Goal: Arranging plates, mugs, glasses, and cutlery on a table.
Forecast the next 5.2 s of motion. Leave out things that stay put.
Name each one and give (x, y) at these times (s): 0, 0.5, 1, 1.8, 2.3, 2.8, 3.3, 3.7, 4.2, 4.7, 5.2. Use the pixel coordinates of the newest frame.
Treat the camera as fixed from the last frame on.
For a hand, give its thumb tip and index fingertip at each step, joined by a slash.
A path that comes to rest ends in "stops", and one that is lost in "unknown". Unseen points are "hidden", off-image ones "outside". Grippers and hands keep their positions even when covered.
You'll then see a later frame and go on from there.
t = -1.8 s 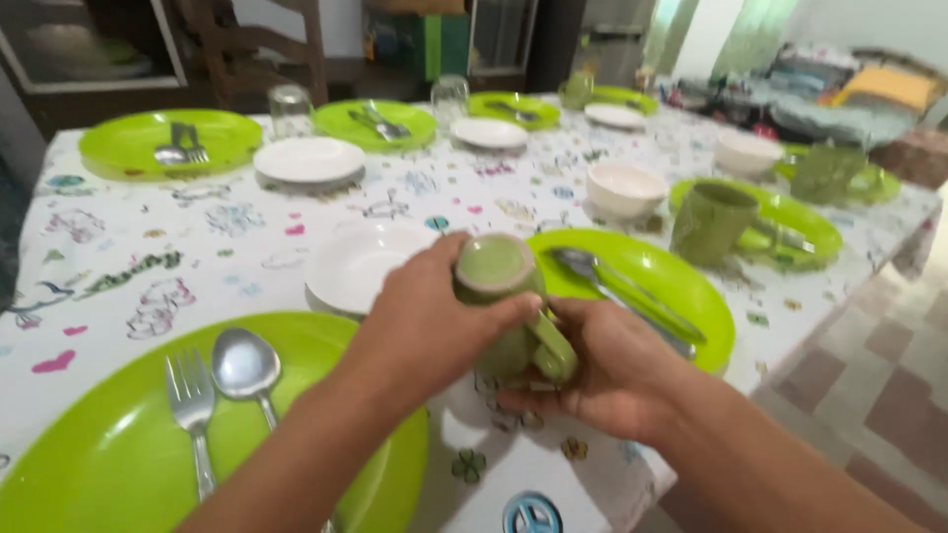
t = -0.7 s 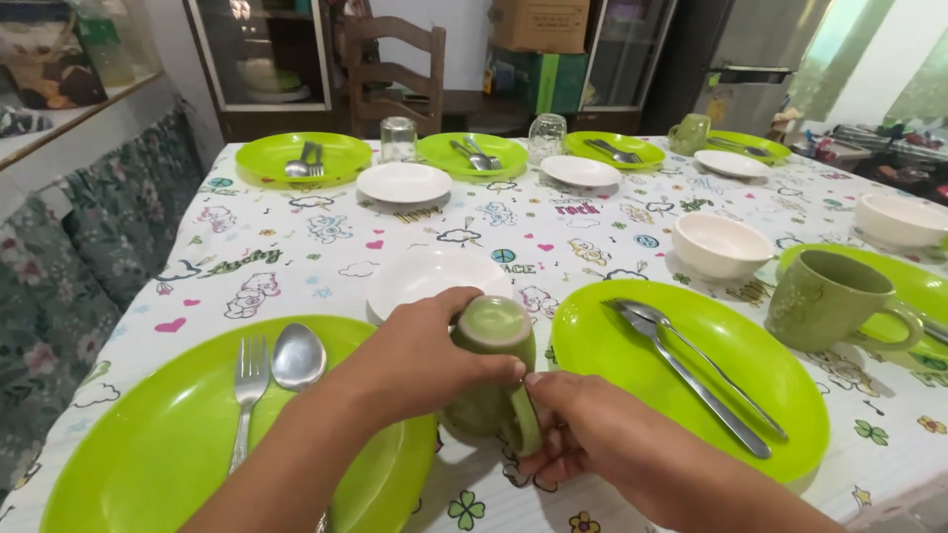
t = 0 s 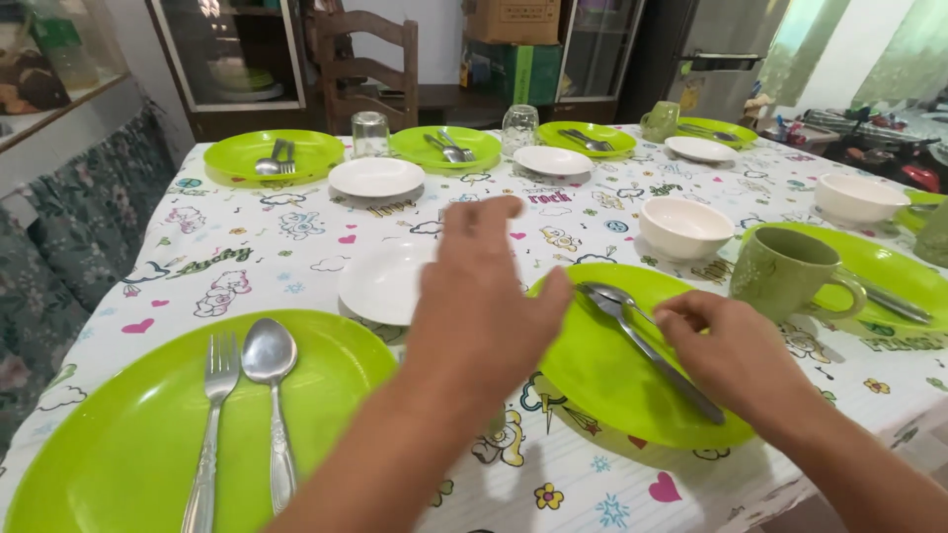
metal fork: (634, 311) (634, 311) (665, 349) (640, 350) (664, 372) (636, 342) stops
metal spoon: (649, 349) (649, 349) (660, 341) (679, 321) (640, 289) (645, 321) (644, 315) (647, 323) stops
left hand: (563, 280)/(509, 205) (674, 368)/(648, 376) (651, 337)/(625, 349) (636, 338)/(626, 352) (655, 331)/(626, 313) (631, 340)/(607, 318) (630, 338)/(602, 320) (633, 342)/(600, 324) (627, 340)/(593, 312) stops
right hand: (659, 312)/(660, 319) (655, 318)/(664, 313) (654, 326)/(660, 323) (673, 317)/(676, 330) (669, 327)/(667, 317) (663, 342)/(640, 320) (671, 340)/(644, 325) (662, 347)/(646, 329) stops

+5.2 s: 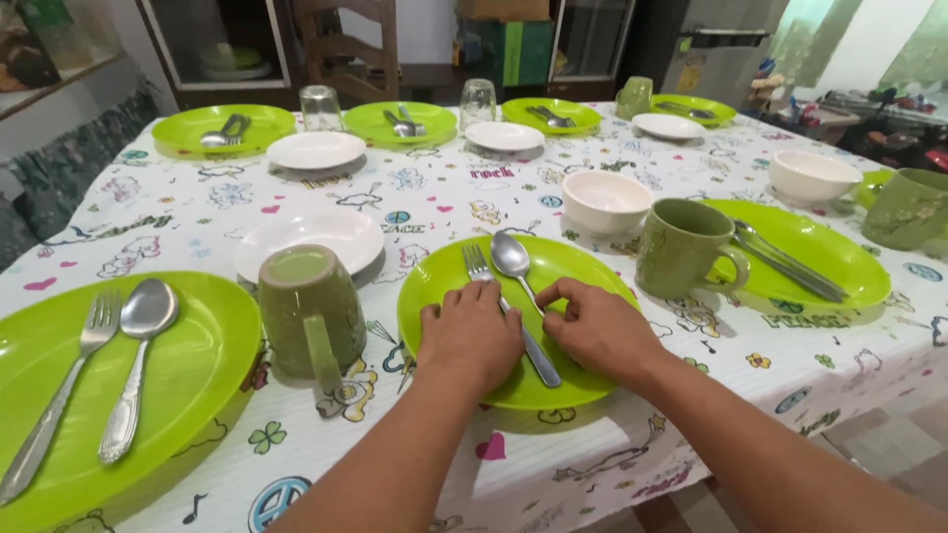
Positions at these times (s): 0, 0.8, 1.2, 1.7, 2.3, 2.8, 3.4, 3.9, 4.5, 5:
metal fork: (787, 265) (787, 265) (787, 265) (791, 270) (795, 275) (775, 268) (732, 269) (742, 267) (750, 265) (751, 265)
metal spoon: (791, 259) (791, 259) (791, 259) (790, 269) (789, 278) (771, 254) (777, 253) (779, 241) stops
left hand: (516, 314)/(492, 288) (513, 314)/(492, 289) (508, 314)/(486, 288) (694, 127)/(652, 114) (789, 221)/(737, 225) (771, 252)/(743, 248) (720, 260)/(712, 266) (738, 256)/(717, 263) (742, 253)/(722, 265) (742, 253)/(733, 273)
right hand: (550, 326)/(545, 308) (545, 325)/(549, 308) (553, 320)/(553, 303) (705, 158)/(692, 147) (760, 232)/(756, 240) (758, 244)/(754, 254) (760, 240)/(755, 249) (757, 253)/(748, 241) (754, 252)/(745, 235) (752, 253)/(736, 239)

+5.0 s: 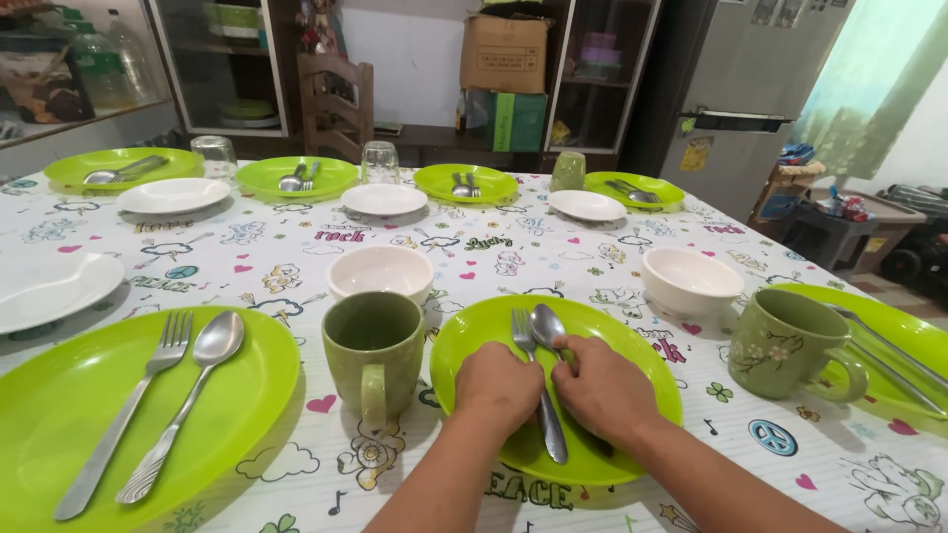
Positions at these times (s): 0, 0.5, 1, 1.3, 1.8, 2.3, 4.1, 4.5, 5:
green ceramic mug: (373, 352) (373, 352) (373, 352) (373, 352) (461, 332) (549, 312) (582, 347) stops
lime green plate: (130, 419) (130, 419) (130, 419) (130, 419) (130, 419) (130, 419) outside (233, 243) (592, 219)
lime green plate: (555, 388) (555, 388) (555, 388) (553, 384) (574, 304) (463, 184) (179, 424) (192, 413) (192, 413)
metal fork: (127, 410) (127, 410) (127, 410) (127, 410) (127, 410) (127, 410) outside (268, 238) (608, 220)
metal spoon: (184, 404) (184, 404) (184, 404) (184, 404) (184, 404) (184, 404) (11, 273) (308, 241) (637, 223)
metal fork: (539, 385) (537, 384) (537, 383) (538, 381) (555, 305) (466, 188) (177, 424) (180, 412) (180, 412)
metal spoon: (563, 355) (561, 353) (561, 351) (568, 372) (581, 296) (494, 183) (218, 396) stops
left hand: (534, 366)/(526, 391) (525, 369)/(521, 387) (523, 374)/(513, 379) (513, 347)/(497, 342) (454, 305)/(411, 264) (576, 353)/(581, 343) outside (65, 278)/(92, 286) (570, 248)/(472, 251)
right hand: (559, 368)/(558, 346) (557, 365)/(552, 342) (558, 365)/(555, 342) (656, 368)/(670, 347) (682, 327)/(671, 334) (588, 201)/(589, 206) (336, 367)/(332, 372) (417, 239)/(390, 277) (708, 242)/(684, 250)

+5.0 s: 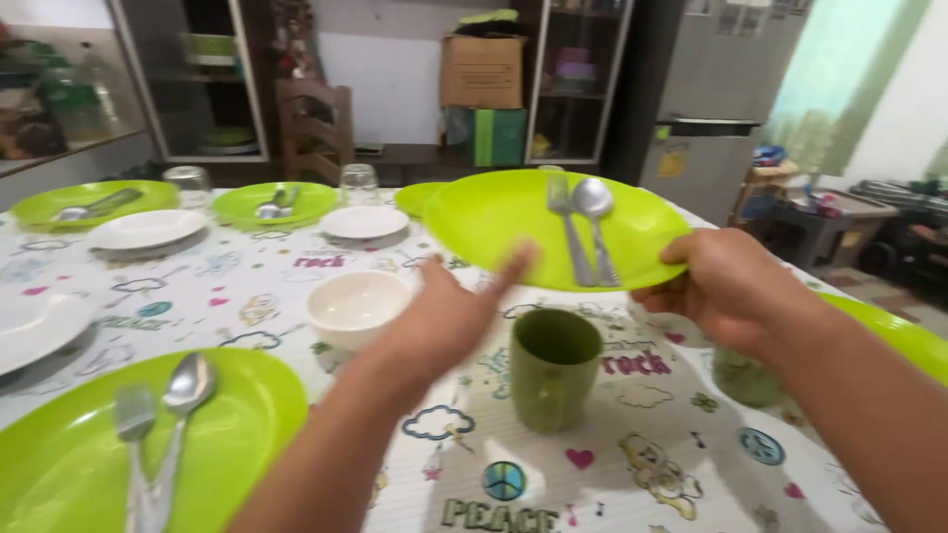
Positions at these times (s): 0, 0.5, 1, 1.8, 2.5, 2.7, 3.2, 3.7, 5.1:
green ceramic mug: (554, 367) (513, 339) (431, 338) (421, 346) (411, 353) stops
lime green plate: (555, 230) (609, 257) (594, 374) (611, 399) stops
metal fork: (570, 230) (623, 257) (603, 364) (595, 386) stops
metal spoon: (598, 231) (653, 260) (631, 365) (625, 387) stops
metal fork: (136, 456) (136, 456) (136, 456) (137, 457) (138, 458) (144, 442) (145, 440) (145, 438) (96, 444)
metal spoon: (175, 437) (175, 437) (175, 437) (172, 433) (170, 431) (167, 419) (180, 415) (172, 417) (149, 429)
left hand: (525, 261)/(434, 268) (550, 359)/(485, 320) (463, 344)/(395, 307) (212, 369)/(195, 370) (169, 439)/(137, 413) (175, 425)/(148, 394) (172, 420)/(173, 384) (170, 423)/(176, 386) (249, 383)/(256, 352)
right hand: (665, 247)/(644, 256) (731, 278)/(706, 283) (690, 371)/(674, 366) (310, 321)/(307, 288) (185, 445)/(224, 400) (184, 429)/(212, 377) (202, 428)/(215, 384) (197, 432)/(210, 387) (391, 360)/(476, 281)

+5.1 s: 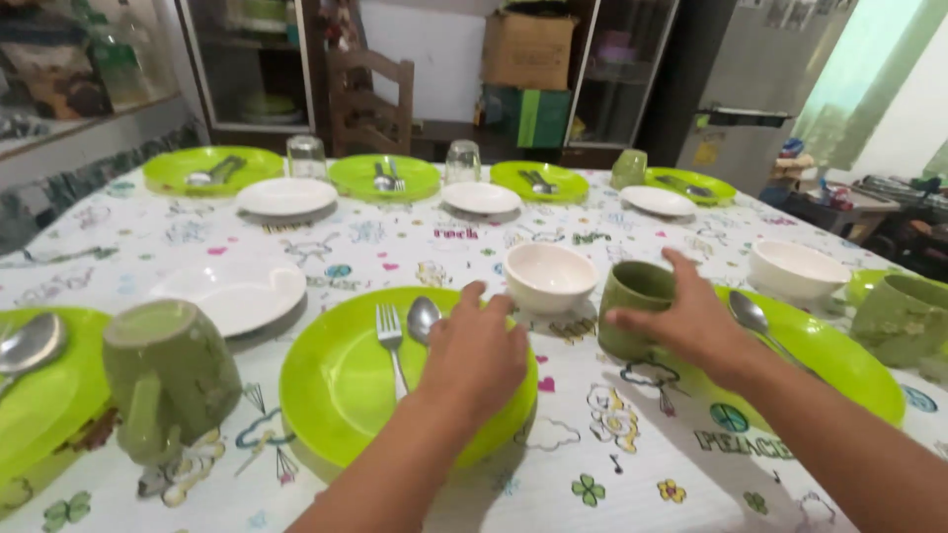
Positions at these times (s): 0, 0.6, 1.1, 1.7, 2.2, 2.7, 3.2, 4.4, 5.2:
green ceramic mug: (635, 308) (624, 305) (608, 334) (602, 345) (598, 340) (616, 325) (602, 333) stops
metal fork: (761, 345) (761, 345) (761, 345) (761, 345) (761, 345) (761, 345) (761, 345) hidden (712, 346)
metal spoon: (770, 338) (770, 338) (770, 338) (770, 338) (770, 338) (770, 338) (770, 338) (770, 338) (734, 343)
left hand: (519, 330)/(505, 305) (623, 335)/(568, 269) (637, 335)/(581, 266) (630, 340)/(572, 277) (628, 308)/(562, 288) (646, 293)/(576, 270) (641, 306)/(569, 269) (743, 305)/(730, 289) (698, 344)/(669, 320)
right hand: (613, 316)/(669, 250) (651, 279)/(638, 293) (639, 339)/(614, 372) (635, 350)/(626, 367) (647, 325)/(636, 356) (658, 319)/(635, 354) (692, 324)/(678, 332) (678, 383)/(653, 352) (717, 339)/(691, 315)

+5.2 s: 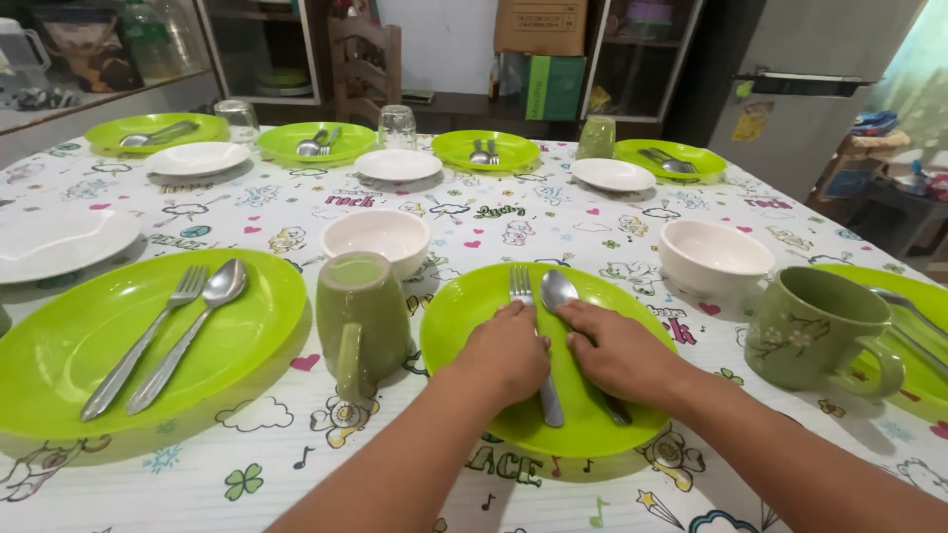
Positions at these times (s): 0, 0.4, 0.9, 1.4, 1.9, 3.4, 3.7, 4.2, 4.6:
lime green plate: (548, 357) (549, 356) (547, 349) (554, 352) (554, 352) (554, 352) (549, 349) (542, 350) (525, 350)
left hand: (543, 342)/(528, 311) (505, 350)/(485, 315) (491, 344)/(480, 328) (486, 303)/(486, 286) (106, 313)/(104, 280) (466, 348)/(484, 324) (477, 411)/(488, 389) (469, 416)/(472, 408) (576, 385)/(575, 360)
right hand: (574, 339)/(560, 308) (622, 333)/(622, 295) (633, 335)/(628, 291) (610, 299)/(610, 260) (215, 378)/(199, 317) (610, 305)/(621, 266) (662, 368)/(663, 313) (658, 369)/(660, 314) (739, 308)/(753, 258)

